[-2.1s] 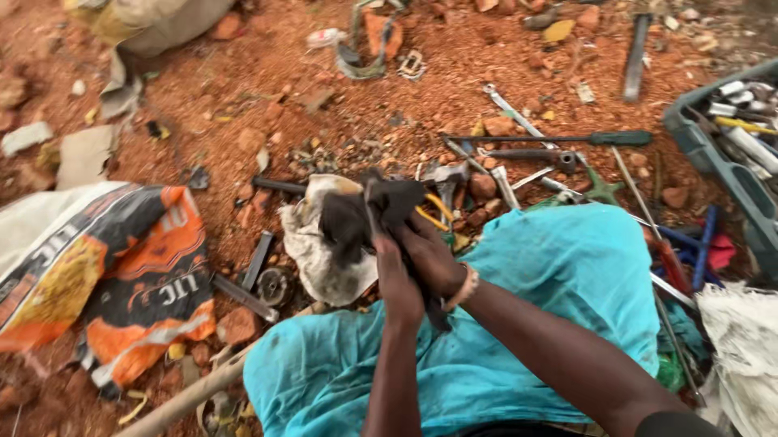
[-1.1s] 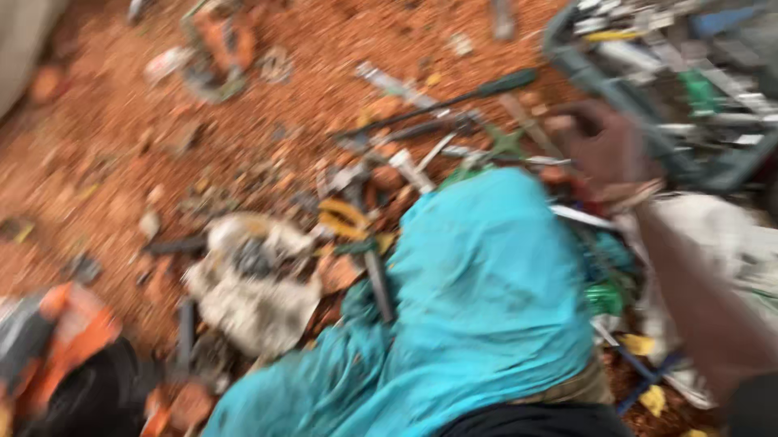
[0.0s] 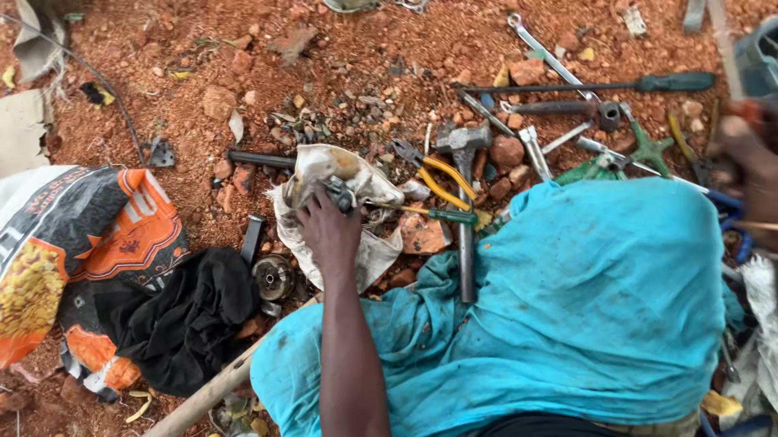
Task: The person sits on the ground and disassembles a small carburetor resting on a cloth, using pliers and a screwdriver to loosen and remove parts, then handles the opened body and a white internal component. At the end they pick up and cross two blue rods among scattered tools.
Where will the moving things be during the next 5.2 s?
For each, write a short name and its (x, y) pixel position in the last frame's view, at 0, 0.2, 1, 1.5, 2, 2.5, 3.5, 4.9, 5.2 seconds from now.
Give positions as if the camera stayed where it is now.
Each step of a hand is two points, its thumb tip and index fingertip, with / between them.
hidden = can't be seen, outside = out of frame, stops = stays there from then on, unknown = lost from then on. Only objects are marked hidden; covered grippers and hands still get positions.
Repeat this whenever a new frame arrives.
red-handled screwdriver: (738, 103) (585, 104) (467, 199) (458, 221) (458, 221) (449, 202) (409, 152) (384, 114) (385, 113)
carburetor body with white float: (336, 198) (333, 198) (351, 199) (349, 196) (349, 195) (353, 195) (350, 191) (339, 188) (340, 187)
left hand: (363, 207)/(312, 181) (360, 208)/(309, 188) (375, 200)/(330, 181) (367, 187)/(329, 182) (367, 189)/(331, 181) (375, 196)/(333, 176) (372, 191)/(332, 175) (357, 191)/(329, 170) (357, 188)/(331, 170)
right hand: (709, 126)/(704, 127) (584, 130)/(580, 123) (478, 219)/(477, 190) (468, 237)/(461, 215) (467, 237)/(460, 216) (447, 206)/(453, 216) (426, 153)/(432, 134) (353, 132)/(350, 113) (352, 136)/(349, 120)

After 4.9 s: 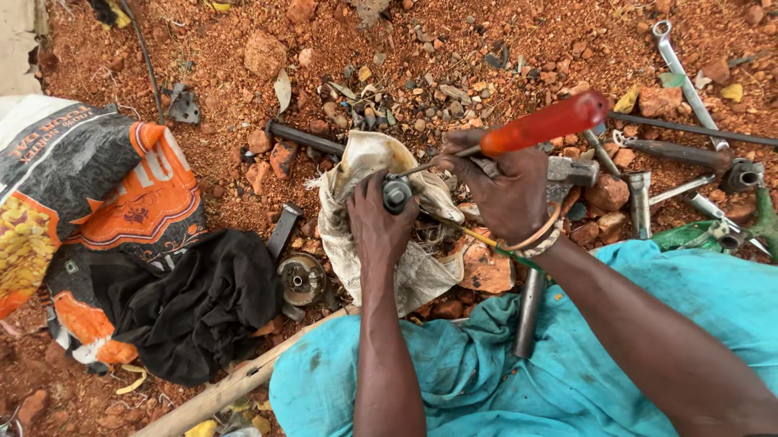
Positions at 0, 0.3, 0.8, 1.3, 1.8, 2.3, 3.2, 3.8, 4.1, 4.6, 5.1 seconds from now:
red-handled screwdriver: (492, 144) (493, 143) (497, 140) (499, 133) (538, 113) (401, 166) (514, 192) (742, 62) (589, 175) (656, 202) (630, 227)
carburetor body with white float: (394, 198) (394, 196) (396, 196) (398, 193) (399, 197) (398, 197) (392, 195) (399, 207) (365, 186) (394, 215) (397, 199)
metal carburetor bowl: (396, 194) (397, 192) (398, 192) (400, 190) (402, 194) (400, 196) (396, 192) (404, 207) (368, 181) hidden hidden
left hand: (415, 206)/(384, 173) (414, 202)/(385, 172) (417, 203)/(385, 170) (417, 202)/(384, 170) (418, 206)/(389, 173) (417, 205)/(388, 175) (418, 206)/(386, 173) (419, 228)/(401, 177) (395, 185)/(370, 168) (401, 241)/(394, 192) (420, 199)/(382, 180)
right hand: (447, 157)/(451, 134) (442, 160)/(445, 142) (446, 162)/(453, 130) (456, 152)/(461, 116) (474, 133)/(467, 134) (403, 180)/(409, 174) (542, 189)/(554, 171) (728, 103)/(749, 62) (576, 189)/(579, 161) (662, 211)/outside (647, 279)/(647, 246)

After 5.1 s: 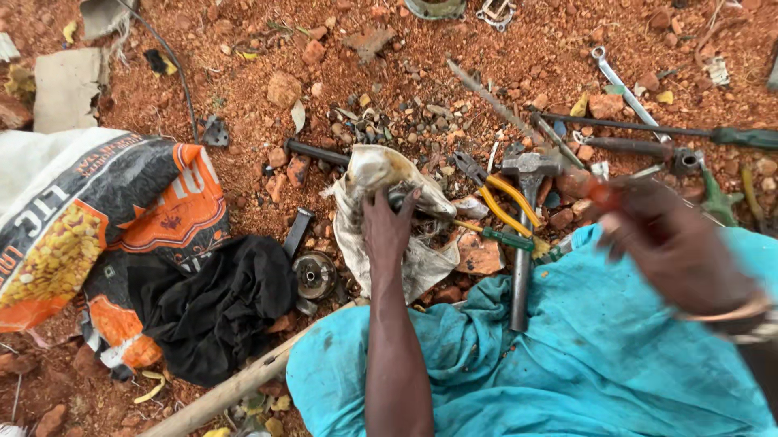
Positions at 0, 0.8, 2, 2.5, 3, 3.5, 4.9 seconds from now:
red-handled screwdriver: (586, 182) (522, 252) (525, 192) (470, 130) (456, 120) (447, 116) (456, 127)
metal carburetor bowl: hidden (413, 194) (413, 189) (401, 184) stops
left hand: (416, 197)/(383, 186) (431, 194)/(391, 184) (428, 195)/(398, 184) (416, 184)/(393, 185) (416, 180)/(393, 187) stops
right hand: (606, 222)/(603, 196) (541, 274)/(537, 249) (535, 204)/(531, 186) (518, 82)/(524, 39) (421, 148)/(422, 115) (414, 154)/(413, 124) (419, 150)/(416, 131)

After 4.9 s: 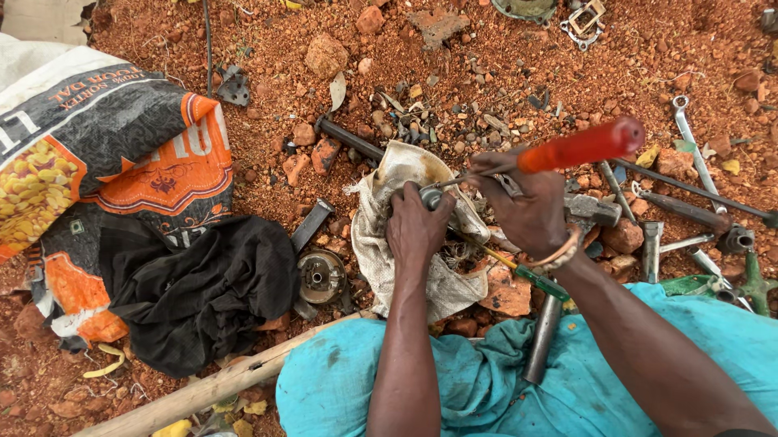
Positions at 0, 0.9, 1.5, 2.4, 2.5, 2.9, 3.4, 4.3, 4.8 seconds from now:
red-handled screwdriver: (525, 161) (517, 161) (451, 161) (658, 185) (663, 184) (677, 184) (656, 212) (641, 212) (641, 212)
carburetor body with white float: (428, 200) (429, 200) (434, 196) (416, 204) (414, 202) (410, 206) (417, 208) (467, 218) (479, 239)
metal carburetor bowl: (432, 197) (433, 196) (442, 195) (420, 202) (417, 201) (414, 206) (421, 205) (399, 197) hidden
left hand: (451, 197)/(422, 196) (451, 196)/(422, 197) (465, 195)/(423, 180) (442, 212)/(397, 181) (439, 212)/(394, 180) (432, 216)/(393, 193) (442, 214)/(414, 187) (365, 186)/(406, 179) (466, 212)/(472, 202)
right hand: (474, 176)/(477, 154) (472, 181)/(472, 149) (455, 185)/(460, 187) (749, 226)/(750, 208) outside (717, 206)/(708, 187) (660, 223)/(670, 191) (455, 246)/(461, 193) (470, 263)/(489, 209)

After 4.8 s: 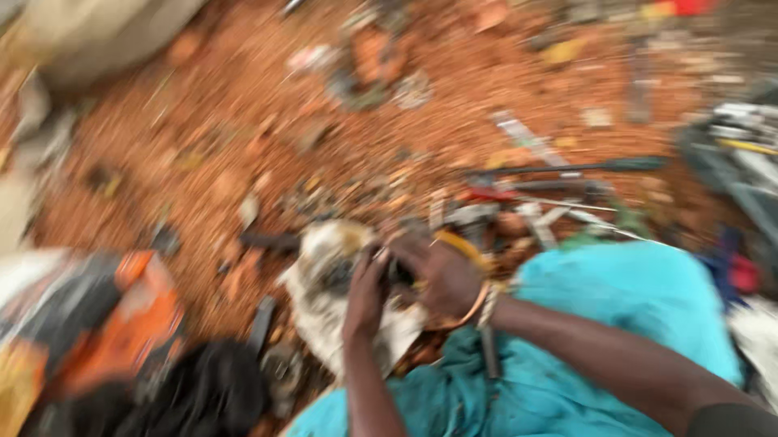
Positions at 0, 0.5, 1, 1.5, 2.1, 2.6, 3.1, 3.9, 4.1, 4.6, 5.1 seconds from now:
carburetor body with white float: (399, 269) (333, 272) (350, 276) (363, 254) (395, 235) (397, 244) (375, 249) (402, 237) (401, 239) (385, 243) (332, 257)
left hand: (382, 253)/(389, 243) (355, 262)/(312, 247) (353, 247)/(323, 235) (368, 265)/(359, 247) (377, 246)/(375, 227) (371, 239)/(379, 219) (354, 238)/(351, 222) (378, 240)/(374, 217) (372, 233)/(396, 221) (356, 243)/(373, 228) (301, 262)/(307, 257)
right hand: (394, 291)/(387, 243) (650, 298)/(628, 282) (562, 292)/(558, 270) (415, 244)/(408, 222) (416, 224)/(393, 230) (420, 221)/(392, 255) (422, 209)/(389, 247) (420, 220)/(400, 233) (418, 216)/(397, 234) (412, 237)/(408, 233) (415, 236)/(400, 226)

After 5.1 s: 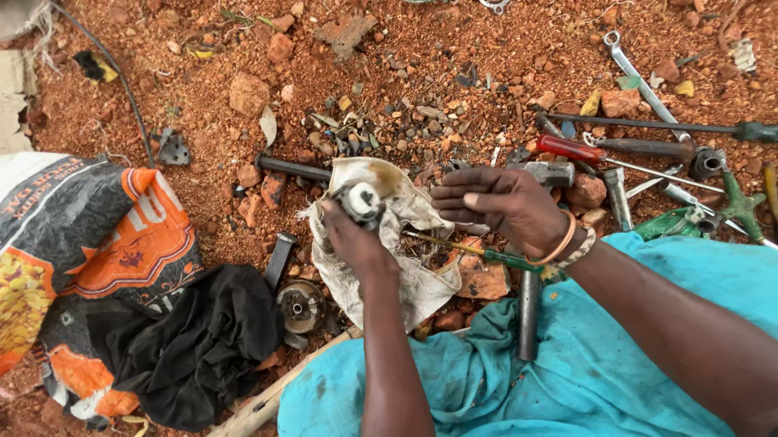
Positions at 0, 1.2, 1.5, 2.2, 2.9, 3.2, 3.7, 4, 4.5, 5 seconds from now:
carburetor body with white float: (361, 202) (372, 202) stops
yellow-handled pliers: hidden (483, 198) (461, 253) (454, 245) (453, 247) (459, 258) (461, 240) stops
left hand: (325, 205)/(332, 195) (335, 194)/(351, 179) (343, 188)/(355, 181) (369, 184)/(374, 187) (362, 186)/(366, 186) (362, 187)/(367, 186) (367, 187)/(373, 190) stops
right hand: (469, 200)/(452, 183) (494, 232)/(503, 188) (480, 269)/(471, 263) (474, 266)/(457, 223) (468, 266)/(455, 231) (476, 272)/(459, 254) (478, 260)/(464, 221) (475, 262)/(460, 217) (470, 266)/(466, 228) (474, 270)/(469, 250)

